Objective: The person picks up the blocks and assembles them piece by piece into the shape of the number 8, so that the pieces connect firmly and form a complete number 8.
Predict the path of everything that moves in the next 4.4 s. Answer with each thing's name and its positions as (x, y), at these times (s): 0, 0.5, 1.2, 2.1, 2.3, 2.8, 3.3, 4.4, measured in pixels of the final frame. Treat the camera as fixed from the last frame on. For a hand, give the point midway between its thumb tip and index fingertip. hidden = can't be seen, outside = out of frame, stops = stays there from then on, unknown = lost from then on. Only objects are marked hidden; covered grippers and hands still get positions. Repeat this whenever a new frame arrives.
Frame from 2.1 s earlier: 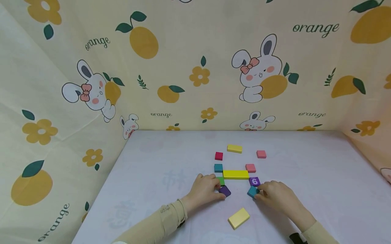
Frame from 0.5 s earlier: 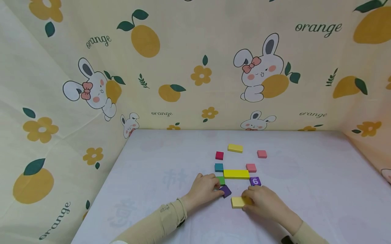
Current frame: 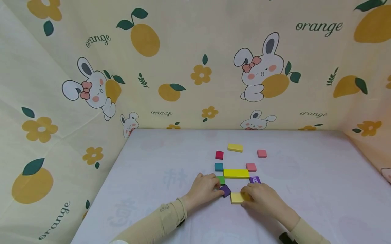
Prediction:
pink square block: (262, 154) (262, 154) (262, 154) (262, 153) (262, 154) (261, 154) (254, 155) (251, 157)
left hand: (225, 191) (225, 191) (225, 192) (224, 192) (224, 192) (221, 190) (222, 170) (221, 154)
right hand: (245, 200) (244, 197) (255, 167) (268, 153) (269, 152) (267, 152) (260, 154) (257, 155)

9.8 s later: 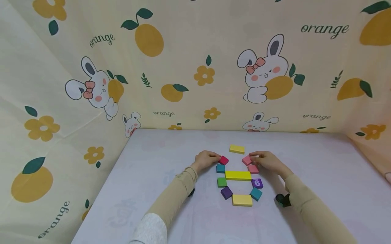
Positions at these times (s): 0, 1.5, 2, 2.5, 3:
right hand: (253, 157) (243, 151) stops

